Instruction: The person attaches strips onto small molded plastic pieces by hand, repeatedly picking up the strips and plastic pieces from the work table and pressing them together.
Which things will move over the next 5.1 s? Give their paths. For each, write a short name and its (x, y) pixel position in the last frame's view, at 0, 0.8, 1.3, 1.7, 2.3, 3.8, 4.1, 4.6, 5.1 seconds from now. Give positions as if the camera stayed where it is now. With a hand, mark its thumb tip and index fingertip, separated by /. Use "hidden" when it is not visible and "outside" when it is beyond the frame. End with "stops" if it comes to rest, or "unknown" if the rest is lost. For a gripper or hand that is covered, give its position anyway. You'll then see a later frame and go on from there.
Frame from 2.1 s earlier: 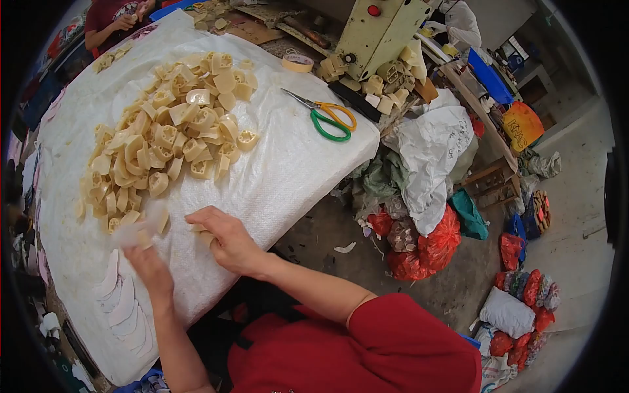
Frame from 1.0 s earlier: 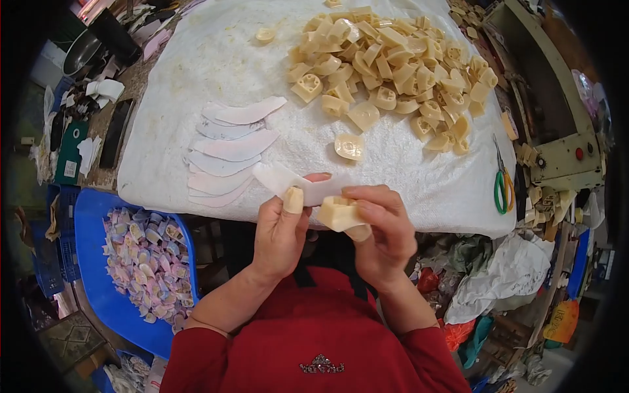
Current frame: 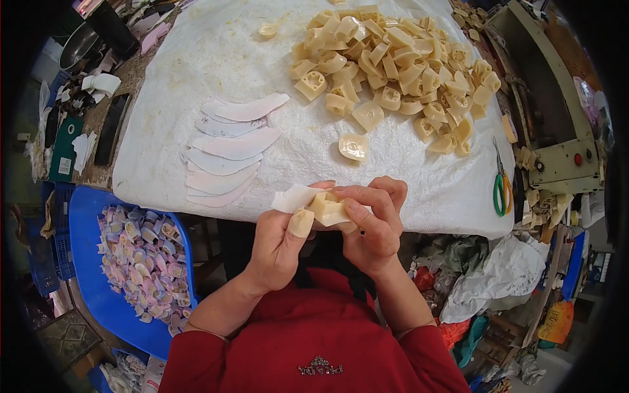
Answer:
beige plastic heel piece: (330, 209) (324, 202) (318, 224) (346, 250) (342, 258) (326, 252) (320, 261) (310, 247) (325, 242)
curved pink strip: (298, 199) (313, 204) (312, 226) (342, 266) (335, 260) (334, 252) (331, 263) (315, 240) (326, 237)
left hand: (308, 211)/(327, 188) (304, 211)/(311, 194) (310, 233)/(317, 211) (346, 245)/(336, 245) (342, 271)/(336, 253) (319, 265)/(313, 268) (318, 270)/(305, 270) (306, 243)/(298, 234) (322, 242)/(315, 235)
right hand: (335, 207)/(348, 202) (333, 223)/(332, 211) (324, 240)/(330, 227) (349, 261)/(349, 254) (346, 262)/(351, 256) (341, 257)/(330, 248) (330, 254)/(324, 236) (339, 231)/(319, 208) (326, 238)/(330, 234)

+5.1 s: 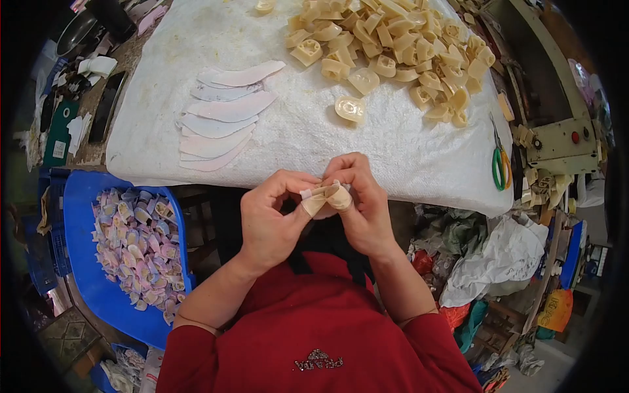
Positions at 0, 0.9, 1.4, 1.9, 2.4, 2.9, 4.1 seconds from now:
beige plastic heel piece: (323, 197) (321, 204) (331, 228) (318, 205) (310, 191) (317, 190) (317, 196)
curved pink strip: (324, 192) (319, 195) (331, 239) (306, 189) (299, 188) (312, 199) (321, 181)
left hand: (320, 196)/(313, 189) (312, 198)/(331, 168) (317, 219)/(316, 162) (309, 195)/(311, 164) (275, 180)/(301, 143) (328, 211)/(315, 169) (332, 202)/(309, 181)
right hand: (325, 193)/(329, 189) (320, 222)/(327, 181) (322, 198)/(318, 204) (330, 204)/(307, 180) (352, 183)/(330, 156) (331, 197)/(324, 177) (337, 183)/(315, 175)

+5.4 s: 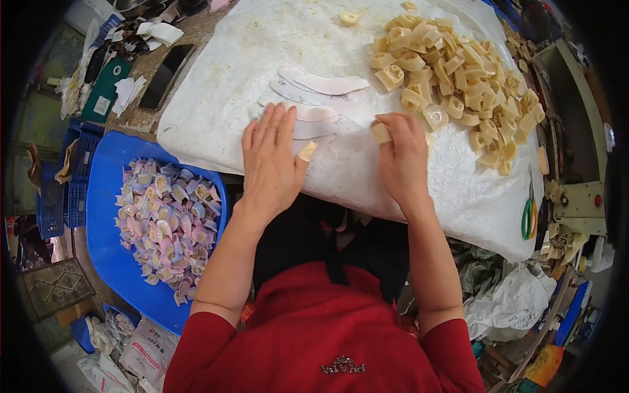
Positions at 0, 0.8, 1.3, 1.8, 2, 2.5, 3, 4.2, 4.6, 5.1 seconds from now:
beige plastic heel piece: (381, 126) (410, 160) (406, 210) (395, 217) (394, 214) (388, 204) (392, 203) (382, 212) (390, 221) (385, 224)
curved pink and lilac strip: (303, 114) (351, 168) (372, 185) (368, 191) (366, 194) (374, 197) (380, 207) (398, 198) (400, 216) (396, 231)
left hand: (301, 147)/(294, 107) (342, 170)/(355, 154) (358, 186)/(380, 175) (366, 206)/(380, 195) (371, 206)/(387, 191) (371, 204)/(379, 195) (377, 213)/(384, 194) (374, 215)/(374, 217) (378, 229)/(383, 230) (379, 228)/(377, 229)
right hand: (384, 141)/(374, 123) (423, 181)/(421, 157) (405, 216)/(425, 199) (395, 220)/(417, 214) (402, 212)/(415, 208) (400, 221)/(402, 210) (399, 213)/(401, 206) (410, 220)/(398, 208) (415, 224)/(400, 215) (414, 214)/(400, 204)

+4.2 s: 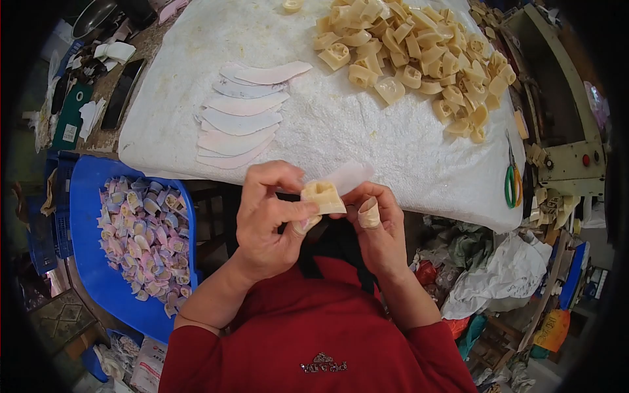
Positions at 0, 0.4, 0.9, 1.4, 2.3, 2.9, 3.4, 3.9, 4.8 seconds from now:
beige plastic heel piece: (322, 197) (342, 206) (337, 210) (344, 207) (348, 199) (343, 209) (351, 231) (342, 204) (344, 202)
curved pink and lilac strip: (344, 180) (352, 199) (350, 216) (350, 200) (356, 206) (333, 197) (337, 212) (329, 193) (346, 196)
left hand: (314, 202)/(310, 204) (329, 217)/(331, 217) (330, 215)/(324, 216) (341, 213)/(334, 204) (343, 210)/(334, 202) (337, 204)/(348, 169) (346, 216)/(341, 161) (337, 197)/(332, 163) (369, 261)/(344, 163)
right hand: (363, 202)/(350, 190) (371, 205)/(353, 198) (366, 195)/(352, 186) (348, 189)/(341, 168) (381, 211)/(365, 201) (343, 230)/(348, 191) (346, 202)/(331, 202) (352, 211)/(330, 182) (339, 205)/(344, 193)

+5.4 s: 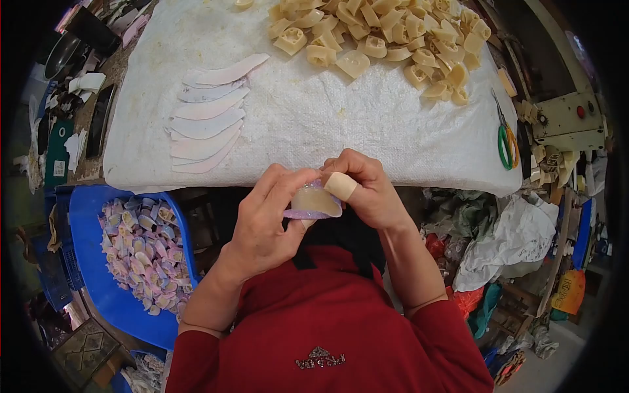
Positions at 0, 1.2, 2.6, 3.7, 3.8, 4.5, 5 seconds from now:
beige plastic heel piece: (314, 200) (281, 193) hidden hidden hidden hidden hidden
curved pink and lilac strip: (312, 211) (281, 175) hidden hidden hidden hidden hidden
beige plastic heel piece: (353, 64) (353, 64) (353, 67) (304, 170) (305, 170) (299, 151) (307, 152)
curved pink strip: (230, 74) (230, 74) (269, 133) (274, 158) (273, 159) (282, 161) (298, 175)
left hand: (314, 207)/(315, 174) (299, 197)/(272, 183) (252, 139)/(273, 125) (268, 167)/(298, 151) (270, 166)/(300, 151) (275, 163)/(283, 148) (290, 169)/(292, 146)
right hand: (325, 176)/(325, 185) (300, 179)/(289, 161) (370, 75)/(350, 46) (316, 167)/(323, 156) (317, 166)/(326, 157) (323, 168)/(316, 151) (319, 167)/(319, 156)

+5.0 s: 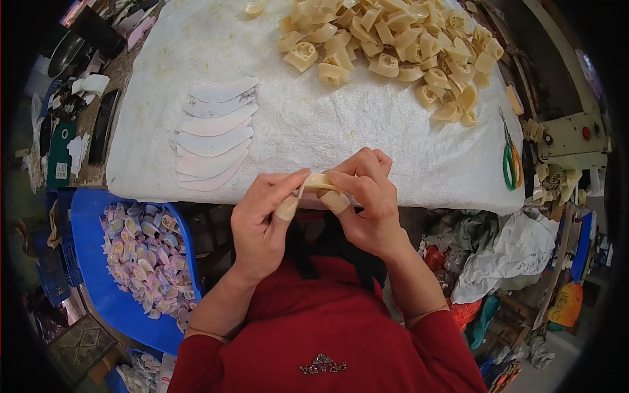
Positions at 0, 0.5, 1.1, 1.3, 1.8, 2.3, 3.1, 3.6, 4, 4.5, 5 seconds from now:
beige plastic heel piece: (317, 183) (317, 207) (284, 206) (315, 217) (319, 196) (317, 220) (319, 211) (320, 203) (318, 215) (316, 229) (303, 211)
curved pink strip: (306, 197) (310, 229) (316, 182) (334, 199) (329, 195) (330, 231) (321, 202) (308, 205) (309, 205) (304, 210) (290, 194)
left hand: (300, 198)/(303, 175) (319, 206)/(308, 202) (295, 211)/(289, 209) (312, 225)/(308, 225) (309, 211)/(313, 210) (312, 227)/(307, 230) (324, 210)/(313, 201) (312, 213)/(315, 215) (313, 215)/(329, 171) (298, 219)/(309, 169) (296, 200)/(295, 164)
right hand: (328, 195)/(330, 186) (325, 221)/(321, 209) (331, 209)/(325, 198) (363, 200)/(345, 196) (339, 206)/(323, 190) (324, 217)/(317, 187) (323, 205)/(323, 197) (326, 216)/(321, 182) (319, 232)/(320, 193) (313, 198)/(301, 200) (318, 210)/(296, 182)

